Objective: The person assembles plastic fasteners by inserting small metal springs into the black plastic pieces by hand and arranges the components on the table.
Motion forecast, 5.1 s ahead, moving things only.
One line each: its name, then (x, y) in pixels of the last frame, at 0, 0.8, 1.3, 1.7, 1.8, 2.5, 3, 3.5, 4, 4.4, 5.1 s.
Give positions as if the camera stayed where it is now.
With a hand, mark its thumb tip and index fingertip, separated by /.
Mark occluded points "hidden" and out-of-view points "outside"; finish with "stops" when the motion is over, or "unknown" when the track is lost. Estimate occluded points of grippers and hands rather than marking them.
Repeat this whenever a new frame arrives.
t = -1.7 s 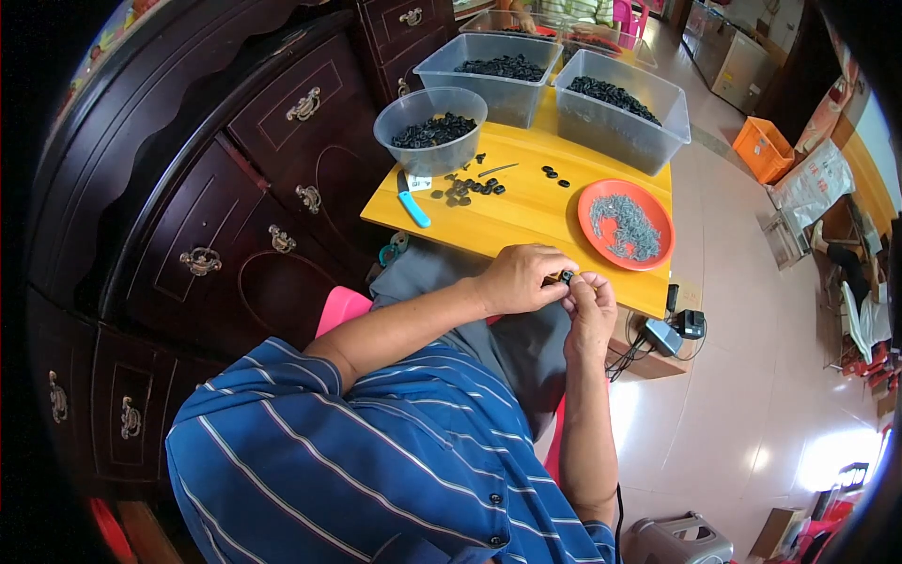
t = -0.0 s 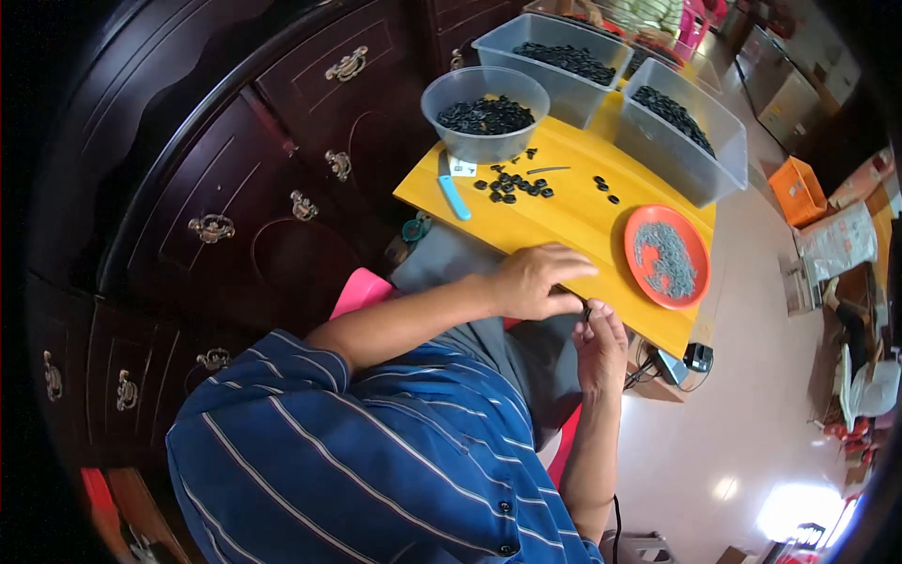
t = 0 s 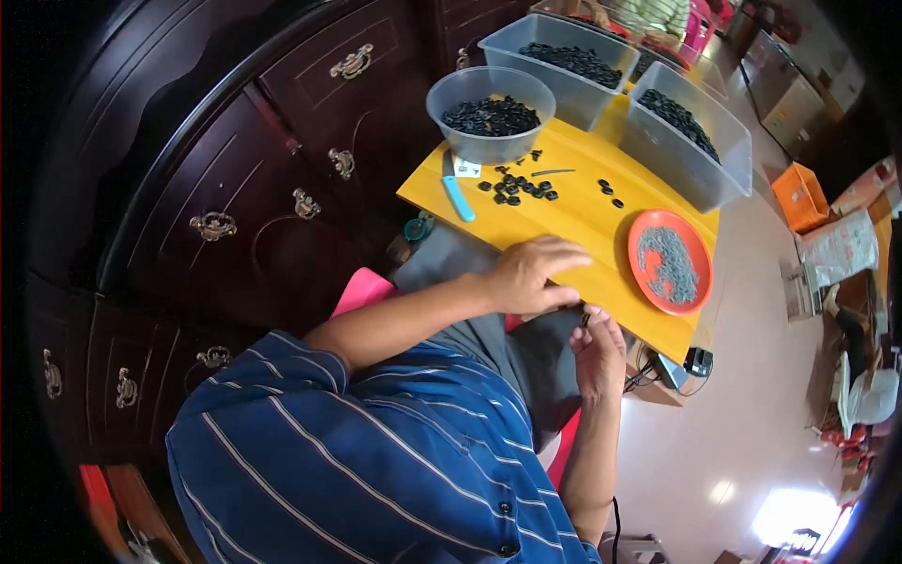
blue-handled folding knife: (457, 196) (457, 196) (457, 196) (457, 196) (457, 196) (457, 196) (457, 196) (457, 196) (434, 180) (423, 190) (422, 186)
assembled black plastic fastener: (585, 317) (493, 296) (488, 291) stops
bunch of assembled black fasteners: (519, 189) (532, 192) (545, 201) (550, 206) (547, 221) (528, 267) (516, 253) (524, 252) (515, 254) (515, 254) (525, 260)
left hand: (572, 295)/(587, 265) (507, 210)/(510, 179) (534, 215)/(544, 188) (558, 242)/(562, 201) (551, 256)/(558, 215) (539, 239)/(537, 203) (502, 226)/(506, 190) (520, 245)/(523, 198) (454, 179)/(449, 155) (435, 190)/(421, 166) (531, 241)/(539, 208)
right hand: (595, 315)/(591, 309) (517, 278)/(491, 273) (512, 272)/(485, 268) (520, 272)/(494, 269) (525, 272)/(499, 265) (528, 268)/(496, 260) (525, 266)/(488, 261) (526, 267)/(494, 258) (522, 271)/(487, 266) (517, 273)/(484, 269) (526, 268)/(490, 262)

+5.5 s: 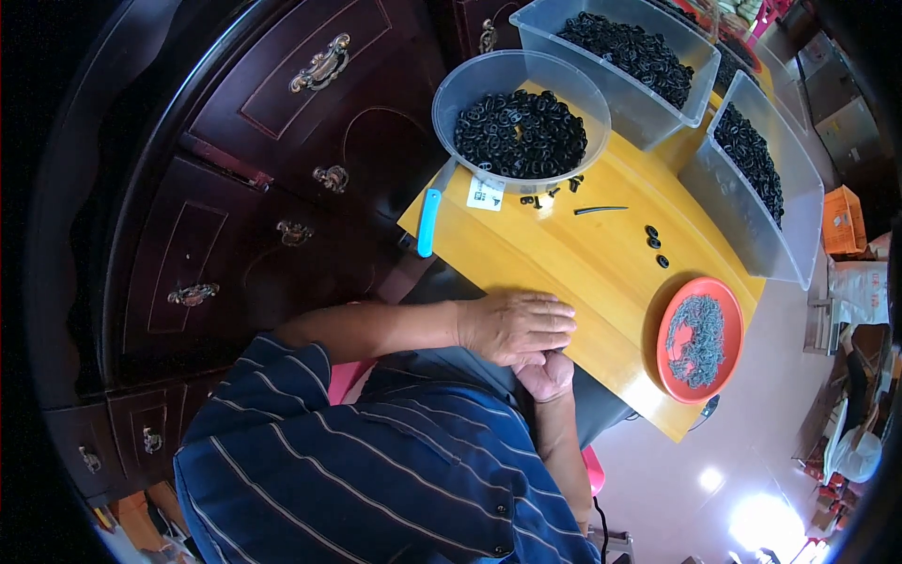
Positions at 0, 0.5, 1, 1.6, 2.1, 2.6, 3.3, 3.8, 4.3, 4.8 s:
blue-handled folding knife: (428, 219) (428, 219) (428, 219) (429, 217) (420, 206) (362, 233) (487, 270) (465, 205) (480, 208) (504, 206)
bunch of assembled black fasteners: (540, 334) (532, 370) (579, 339) hidden hidden hidden hidden hidden hidden hidden
left hand: (543, 362)/(567, 337) (543, 357)/(557, 346) (522, 271)/(529, 261) (425, 220)/(418, 205) (418, 221)/(404, 209) (352, 239)/(348, 228) (493, 284)/(495, 252) (460, 227)/(467, 195) (471, 228)/(477, 200) (536, 211)/(550, 189)
right hand: (558, 325)/(533, 306) (547, 331)/(527, 323) (604, 300)/(588, 301) (726, 97)/(693, 87) (541, 210)/(514, 211) (422, 244)/(436, 197) (543, 261)/(493, 220) (546, 285)/(515, 256) (558, 293)/(528, 277) (571, 296)/(547, 285)

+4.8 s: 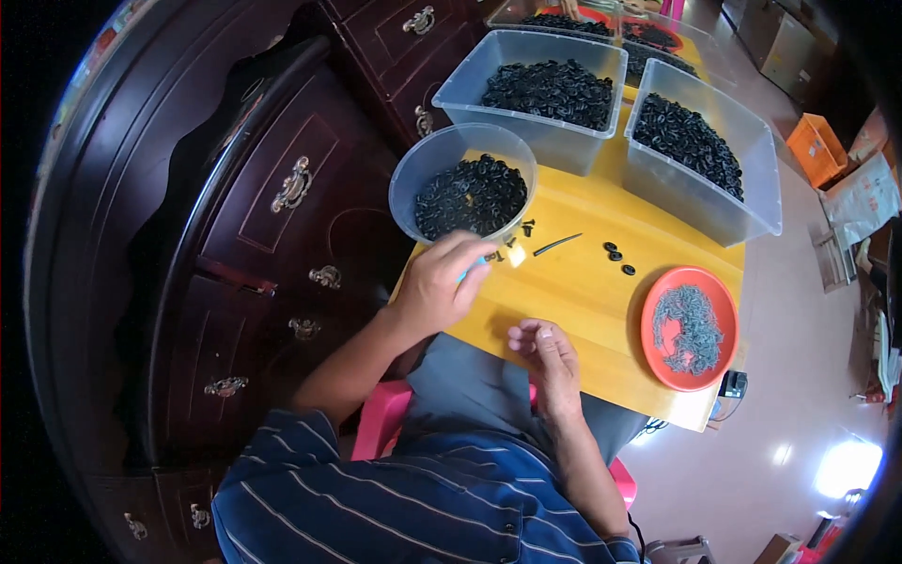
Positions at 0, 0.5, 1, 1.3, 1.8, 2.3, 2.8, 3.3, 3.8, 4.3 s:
handful of black plastic pieces: hidden hidden hidden hidden (680, 147) (696, 108) (625, 217) (609, 285) (601, 304) (590, 288)
left hand: (486, 265)/(491, 244) (674, 134)/(669, 110) (702, 189)/(690, 133) (692, 169)/(695, 143) (688, 155)/(689, 140) (709, 122)/(700, 102) (656, 226)/(650, 231) (620, 290)/(617, 277) (605, 292)/(613, 275) (543, 368)/(559, 301)
right hand: (545, 329)/(523, 325) (520, 345)/(510, 340) (528, 343)/(519, 338) (529, 342)/(520, 337) (527, 342)/(519, 336) (545, 331)/(531, 326) (631, 321)/(614, 298) (600, 316)/(625, 293) (624, 332)/(635, 301) (574, 372)/(594, 343)

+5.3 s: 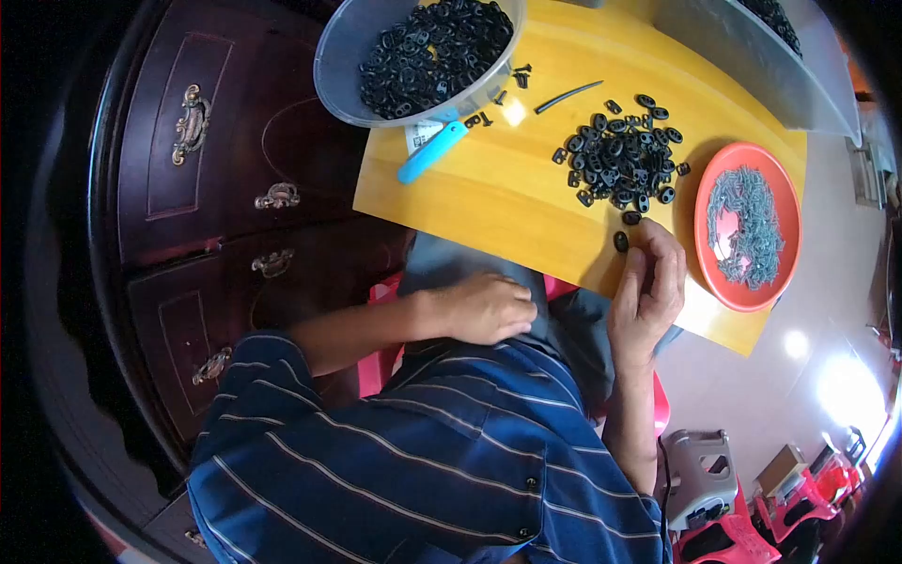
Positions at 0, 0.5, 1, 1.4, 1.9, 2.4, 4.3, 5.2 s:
handful of black plastic pieces: (620, 157) (620, 157) (620, 157) (620, 157) (651, 168) (628, 126) (639, 161) (642, 140)
left hand: (527, 331)/(525, 322) (536, 282)/(560, 260) (532, 282)/(545, 270) (528, 314)/(532, 301) (661, 213)/(672, 136) (655, 155)/(662, 109) (596, 262)/(597, 260) (642, 167)/(627, 99)
right hand: (642, 253)/(644, 229) (639, 252)/(642, 231) (618, 245)/(623, 233) (629, 240)/(636, 223) (587, 311)/(588, 302) (597, 310)/(598, 304) (608, 288)/(617, 268) (604, 285)/(607, 284)

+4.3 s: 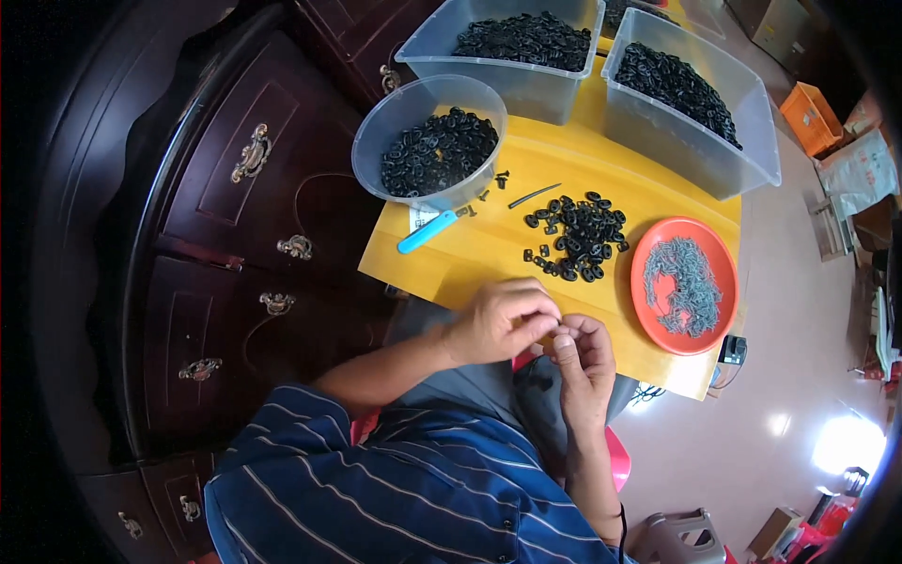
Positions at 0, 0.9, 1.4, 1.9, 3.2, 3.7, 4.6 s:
handful of black plastic pieces: (581, 235) (591, 228) (587, 218) stops
left hand: (549, 315)/(549, 314) (588, 245)/(576, 194) (647, 278)/(652, 270) (660, 292)/(657, 289) (545, 344)/(552, 340) (549, 347)/(555, 349) (552, 347)/(553, 346)
right hand: (560, 338)/(567, 323) (557, 337)/(559, 337) (547, 340)/(549, 335) (546, 342)/(549, 336) (569, 356)/(563, 353) (562, 356)/(557, 354) (560, 356)/(559, 346)

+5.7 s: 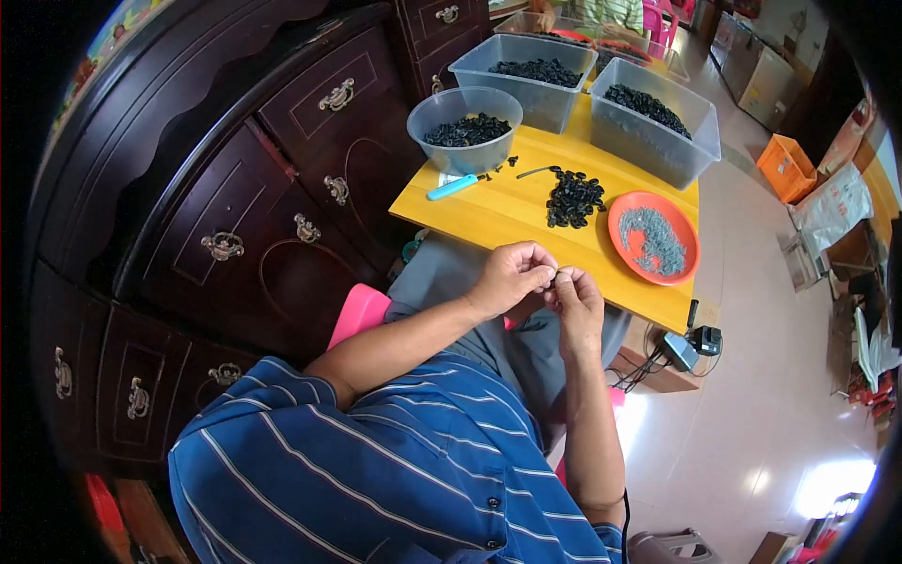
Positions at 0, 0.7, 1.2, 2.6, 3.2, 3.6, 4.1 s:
black oval fastener shell: (557, 276) (552, 279) (555, 280) (582, 275) (580, 271) stops
black plastic fastener insert: hidden hidden hidden (570, 224) (572, 263) stops
left hand: (550, 270)/(553, 268) (546, 270)/(548, 264) (552, 271)/(556, 264) (562, 232)/(569, 226) (567, 268)/(581, 257) stops
right hand: (561, 273)/(556, 276) (559, 274)/(556, 273) (563, 275)/(560, 275) (591, 270)/(589, 267) (593, 268)/(589, 264) (593, 268)/(589, 264) (584, 270)/(582, 266)

